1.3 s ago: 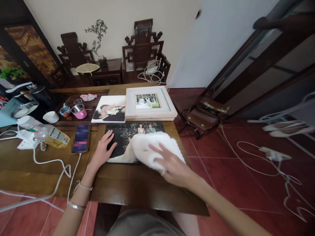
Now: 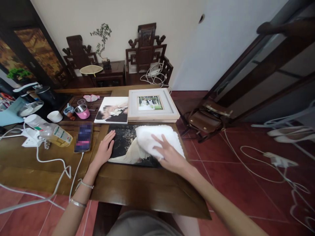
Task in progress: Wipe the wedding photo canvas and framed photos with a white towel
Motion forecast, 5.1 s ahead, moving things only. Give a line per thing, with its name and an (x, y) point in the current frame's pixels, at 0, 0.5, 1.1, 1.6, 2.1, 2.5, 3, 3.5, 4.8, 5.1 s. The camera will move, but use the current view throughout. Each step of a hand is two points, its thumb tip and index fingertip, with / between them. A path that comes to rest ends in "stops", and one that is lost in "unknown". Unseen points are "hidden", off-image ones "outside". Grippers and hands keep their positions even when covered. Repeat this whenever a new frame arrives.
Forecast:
white towel: (158, 141) (154, 144) (151, 172) (143, 132) (144, 167) (137, 131) (149, 159) (132, 144) (161, 130) (162, 164)
left hand: (114, 140)/(117, 133) (114, 141)/(118, 134) (114, 141)/(118, 134) (114, 141)/(118, 133) (114, 141)/(118, 133) (114, 140)/(118, 133) (115, 141)/(119, 133) (107, 138)/(112, 130) (116, 142)/(119, 135) (116, 142)/(118, 134)
right hand: (159, 156)/(151, 153) (157, 158)/(147, 155) (160, 200)/(147, 197) (142, 143)/(132, 138) (147, 189)/(134, 185) (129, 138)/(125, 134) (150, 177)/(141, 174) (126, 162)/(117, 156) (160, 134)/(156, 132) (166, 184)/(158, 186)

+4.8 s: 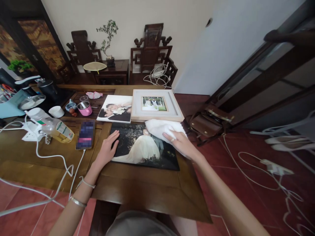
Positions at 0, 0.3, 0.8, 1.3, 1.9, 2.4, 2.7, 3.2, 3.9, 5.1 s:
white towel: (165, 131) (165, 165) (161, 131) (165, 167) (160, 153) (154, 132) (149, 148) (146, 138) (146, 145) (137, 140)
left hand: (119, 141)/(122, 134) (118, 141)/(121, 132) (119, 141)/(121, 132) (119, 141)/(122, 132) (119, 140)/(121, 132) (119, 141)/(121, 133) (118, 140)/(121, 132) (118, 141)/(122, 133) (117, 141)/(122, 133) (115, 138)/(117, 129)
right hand: (164, 135)/(159, 133) (169, 185)/(161, 187) (157, 137)/(153, 136) (170, 188)/(166, 191) (161, 172)/(151, 169) (150, 140)/(144, 139) (147, 165)/(137, 160) (144, 149)/(135, 145) (146, 158)/(137, 154) (132, 155)/(123, 150)

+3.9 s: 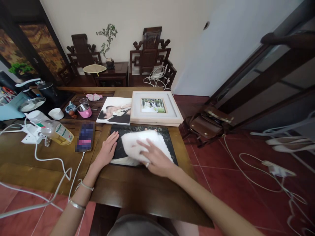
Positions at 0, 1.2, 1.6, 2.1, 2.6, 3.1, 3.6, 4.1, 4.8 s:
white towel: (145, 147) (137, 142) (152, 165) (130, 133) (163, 135) (161, 164) (164, 140) (158, 146) (149, 149)
right hand: (146, 161)/(137, 157) (131, 157)/(123, 152) (152, 184)/(142, 182) (121, 132)/(119, 128) (159, 135)/(156, 134) (162, 184)/(158, 185) (160, 150)/(156, 148) (154, 156)/(150, 155) (147, 166)/(136, 159)

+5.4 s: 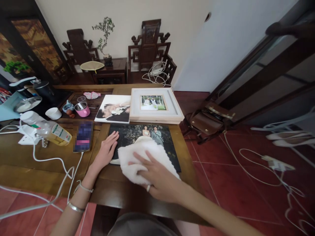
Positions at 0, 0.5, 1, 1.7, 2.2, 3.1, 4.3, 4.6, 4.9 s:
white towel: (146, 163) (141, 137) (160, 142) (146, 160) (126, 131) (160, 169) (159, 134) (155, 167) (150, 141)
right hand: (146, 184)/(132, 178) (138, 151)/(127, 146) (156, 152)/(148, 148) (144, 178)/(136, 175) (116, 130)/(116, 125) (160, 191)/(152, 191) (152, 139)/(145, 137) (155, 190)/(144, 187) (146, 151)/(141, 149)

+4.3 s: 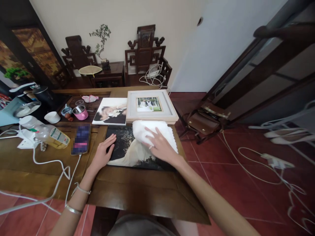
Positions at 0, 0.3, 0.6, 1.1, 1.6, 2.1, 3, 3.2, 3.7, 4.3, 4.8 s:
white towel: (154, 135) (151, 167) (146, 141) (146, 167) (142, 133) (147, 145) (149, 140) (134, 132) (149, 136) (159, 152) (160, 146)
right hand: (148, 140)/(142, 138) (151, 190)/(141, 187) (142, 151)/(137, 149) (145, 189)/(132, 183) (135, 142)/(129, 138) (141, 156)/(136, 154) (141, 146)/(140, 142) (124, 133)/(124, 131) (142, 135)/(141, 133) (153, 165)/(150, 164) (153, 156)/(150, 157)

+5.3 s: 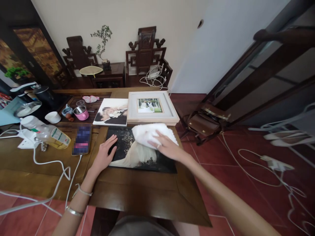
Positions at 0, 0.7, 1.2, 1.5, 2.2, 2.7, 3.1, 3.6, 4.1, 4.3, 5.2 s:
white towel: (154, 136) (153, 149) (150, 170) (145, 148) (142, 154) (127, 154) (144, 162) (125, 135) (151, 134) (151, 144) (146, 166)
left hand: (117, 147)/(120, 139) (117, 147)/(120, 139) (116, 146)/(119, 138) (116, 147)/(120, 138) (115, 146)/(119, 138) (104, 140)/(110, 132) (114, 145)/(118, 138) (116, 146)/(119, 140) stops
right hand: (149, 143)/(147, 138) (149, 161)/(144, 160) (148, 189)/(137, 184) (142, 162)/(136, 160) (139, 177)/(131, 173) (124, 171)/(116, 166) (141, 178)/(137, 177) (118, 133)/(116, 135) (149, 134)/(146, 134) (145, 153)/(143, 151) (141, 180)/(136, 177)

